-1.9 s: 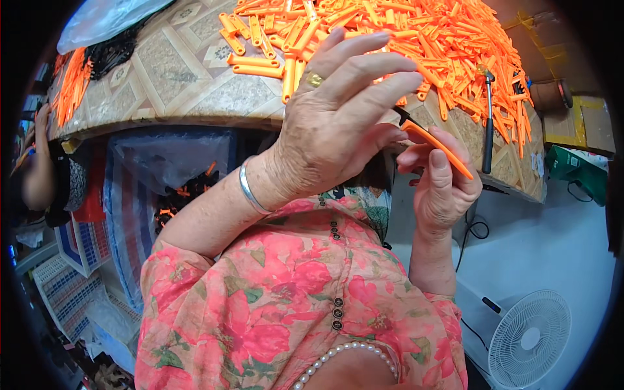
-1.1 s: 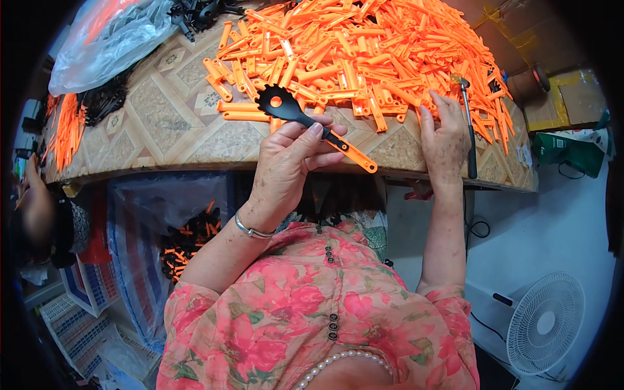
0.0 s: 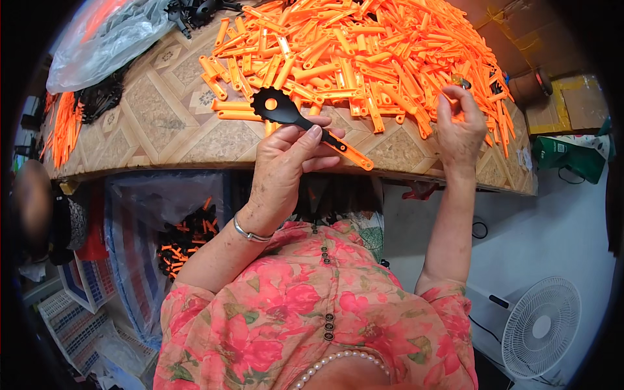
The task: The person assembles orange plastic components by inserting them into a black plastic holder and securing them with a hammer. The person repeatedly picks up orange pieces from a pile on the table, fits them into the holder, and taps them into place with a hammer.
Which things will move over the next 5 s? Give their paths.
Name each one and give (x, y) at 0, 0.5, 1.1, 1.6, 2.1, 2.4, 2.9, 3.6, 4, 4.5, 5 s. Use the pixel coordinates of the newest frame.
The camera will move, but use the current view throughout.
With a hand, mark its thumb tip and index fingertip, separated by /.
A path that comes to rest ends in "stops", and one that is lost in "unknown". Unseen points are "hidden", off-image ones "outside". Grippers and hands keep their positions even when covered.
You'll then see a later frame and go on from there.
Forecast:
black plastic pasta spoon: (293, 117) (293, 116) (298, 118) (299, 119) (299, 121) (302, 124) (308, 126) (306, 125) (302, 123) (294, 115) (311, 116)
orange plastic handle half: (351, 153) (352, 154) (354, 157) (354, 157) (355, 157) (355, 159) (354, 160) (354, 159) (355, 159) (356, 151) (371, 149)
orange plastic handle half: (455, 105) (434, 120) hidden hidden hidden hidden hidden hidden hidden hidden hidden
orange plastic handle half: hidden hidden (378, 75) (368, 59) hidden hidden hidden hidden hidden hidden hidden
orange plastic handle half: hidden hidden hidden hidden hidden hidden hidden (269, 46) (356, 14) (429, 142) (426, 145)
right hand: (439, 100)/(442, 95) (424, 120)/(427, 111) (372, 80)/(373, 67) (380, 47)/(374, 43) (376, 42)/(375, 22) (303, 38)/(301, 24) (284, 34)/(259, 29) (276, 42)/(266, 33) (355, 18)/(352, 14) (436, 147)/(432, 131) (427, 147)/(432, 139)

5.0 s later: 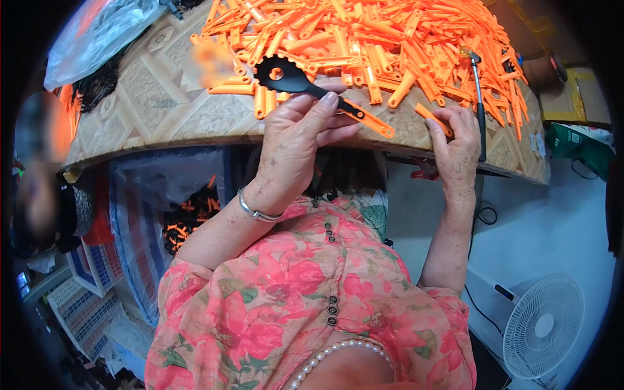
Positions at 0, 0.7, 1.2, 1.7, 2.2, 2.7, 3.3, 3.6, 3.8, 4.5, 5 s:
black plastic pasta spoon: (303, 85) (319, 99) (314, 101) (327, 107) (321, 146) (322, 199) (323, 182) (324, 181) (322, 187) (327, 182) (332, 185)
orange plastic handle half: (370, 120) (375, 131) (377, 139) (381, 148) (379, 161) (356, 171) (350, 139) (348, 135) (348, 132) (347, 118) (348, 113)
orange plastic handle half: (433, 120) (381, 132) (379, 138) (382, 148) (381, 165) (357, 169) (350, 138) (348, 134) (350, 132) (347, 116) (348, 111)
small hammer with black grip: (480, 105) (480, 105) (480, 105) (480, 105) (480, 105) (480, 105) (480, 105) (480, 105) (480, 105) (481, 100) (388, 154)
left hand: (330, 94)/(341, 87) (345, 111)/(357, 107) (355, 127)/(359, 108) (362, 146)/(369, 126) (361, 170)/(376, 135) (349, 185)/(366, 175) (331, 148)/(351, 147) (330, 146)/(351, 151) (333, 152)/(351, 156) (340, 149)/(346, 147) (343, 146)/(349, 145)
right hand: (434, 122)/(440, 114) (377, 137)/(389, 125) (369, 139)/(382, 127) (371, 146)/(373, 141) (381, 169)/(382, 166) (365, 167)/(371, 159) (354, 141)/(354, 129) (353, 141)/(351, 128) (354, 141)/(350, 129) (477, 109)/(485, 99) (407, 182)/(396, 150)

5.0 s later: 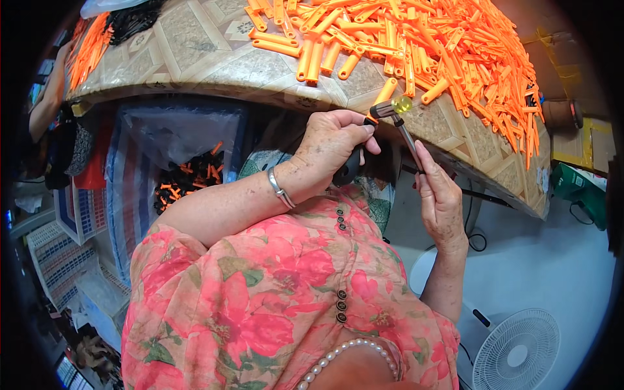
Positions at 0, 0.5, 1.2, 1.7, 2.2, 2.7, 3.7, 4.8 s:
black plastic pasta spoon: (352, 163) (354, 161) (356, 154) (273, 159) hidden hidden hidden hidden
orange plastic handle half: (383, 98) (381, 100) (375, 95) (287, 100) hidden hidden hidden hidden
orange plastic handle half: (383, 97) (381, 98) (376, 93) (288, 98) hidden hidden hidden hidden
small hammer with black grip: (411, 146) (430, 141) (426, 138) (493, 153) (528, 135) (515, 120) (516, 122) (514, 126)
black plastic pasta spoon: hidden hidden hidden hidden hidden hidden outside (377, 57)
left hand: (372, 128)/(376, 129) (374, 127)/(378, 129) (370, 122)/(377, 125) (277, 134)/(292, 119) (145, 179)/(138, 176) outside outside (344, 58)/(366, 50)
right hand: (423, 177)/(421, 143) (427, 174)/(428, 139) (429, 170)/(436, 136) (482, 163)/(499, 144) (513, 150)/(529, 135) (507, 136)/(514, 121) (506, 135)/(511, 124) (447, 111)/(452, 90)

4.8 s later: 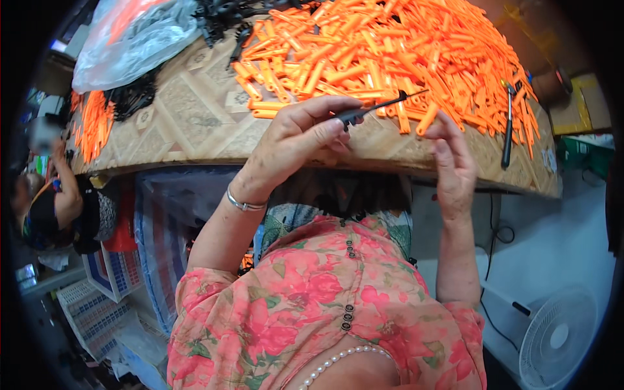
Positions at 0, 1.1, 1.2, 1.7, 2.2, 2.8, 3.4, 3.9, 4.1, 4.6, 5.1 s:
black plastic pasta spoon: (366, 110) (319, 125) (313, 124) (315, 120) (298, 123) (314, 125) (329, 130) (346, 139) stops
orange plastic handle half: hidden (401, 113) (407, 114) (402, 146) (379, 125) (386, 138) (403, 164) (406, 177) stops
left hand: (337, 121)/(355, 103) (338, 134)/(349, 124) (333, 134)/(343, 124) (336, 127)/(342, 117) (321, 126)/(324, 114) (323, 125)/(333, 119) (333, 131)/(347, 125) (370, 154)/(378, 143) (372, 156)/(380, 144) (376, 162)/(380, 148) (379, 161)/(382, 151)
right hand: (440, 139)/(441, 115) (400, 128)/(414, 118) (408, 120)/(419, 112) (408, 151)/(411, 142) (385, 136)/(389, 124) (388, 146)/(389, 131) (402, 166)/(405, 154) (392, 174)/(401, 163) (391, 173)/(400, 163) (389, 172)/(400, 158) (391, 171)/(398, 163)

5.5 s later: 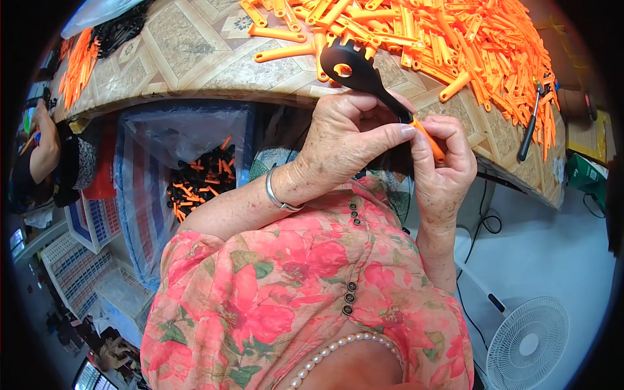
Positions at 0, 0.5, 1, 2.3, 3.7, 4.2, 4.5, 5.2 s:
small hammer with black grip: (532, 120) (532, 120) (532, 120) (532, 120) (539, 126) (447, 152) (439, 158) (432, 156)
black plastic pasta spoon: (371, 84) (380, 97) (361, 83) (346, 181) (371, 160) (369, 157) stops
orange plastic handle half: (429, 140) (419, 143) (415, 146) (409, 156) (397, 97) (394, 95) (391, 94) (387, 90)
left hand: (407, 134)/(411, 109) (402, 148)/(413, 130) (394, 129)/(400, 122) (379, 170)/(386, 190) (388, 118)/(405, 135) (385, 114)/(404, 133) (382, 113)/(405, 132) (374, 114)/(402, 126)
right hand: (410, 129)/(422, 127) (407, 141)/(420, 139) (396, 136)/(405, 135) (403, 160)/(410, 166) (531, 138)/(543, 129) (451, 190)/(454, 157) (446, 191)/(446, 160) (447, 186)/(446, 155)

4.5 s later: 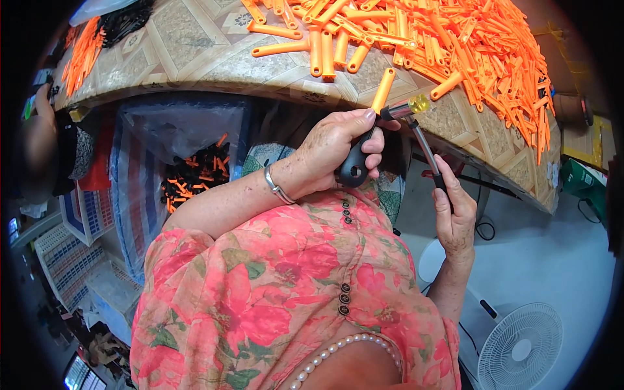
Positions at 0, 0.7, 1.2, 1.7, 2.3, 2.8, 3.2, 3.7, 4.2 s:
small hammer with black grip: (429, 154) (424, 151) (422, 152) (437, 153) (472, 144) (510, 120) (514, 113) stops
black plastic pasta spoon: (360, 151) (358, 149) (358, 148) (357, 148) (354, 146) (362, 149) (350, 132) (345, 126) (342, 129)
orange plastic handle half: (383, 91) (379, 87) (379, 85) (378, 85) (380, 85) (404, 92) (377, 69) (361, 61) (366, 66)
orange plastic handle half: hidden hidden hidden hidden hidden hidden (469, 86) (470, 86) (488, 86)
left hand: (374, 109)/(396, 128) (365, 110)/(393, 123) (364, 108)/(391, 121) (364, 106)/(392, 121) (362, 103)/(389, 118) (384, 124)/(390, 122) (368, 99)/(375, 92) (356, 90)/(366, 90) (358, 94)/(370, 93)
right hand: (436, 190)/(437, 158) (437, 185)/(437, 152) (429, 185)/(433, 154) (433, 189)/(441, 159) (452, 181)/(466, 156) (497, 135)/(511, 120) (467, 93)/(474, 83) (475, 90)/(475, 88) (488, 87)/(487, 87)

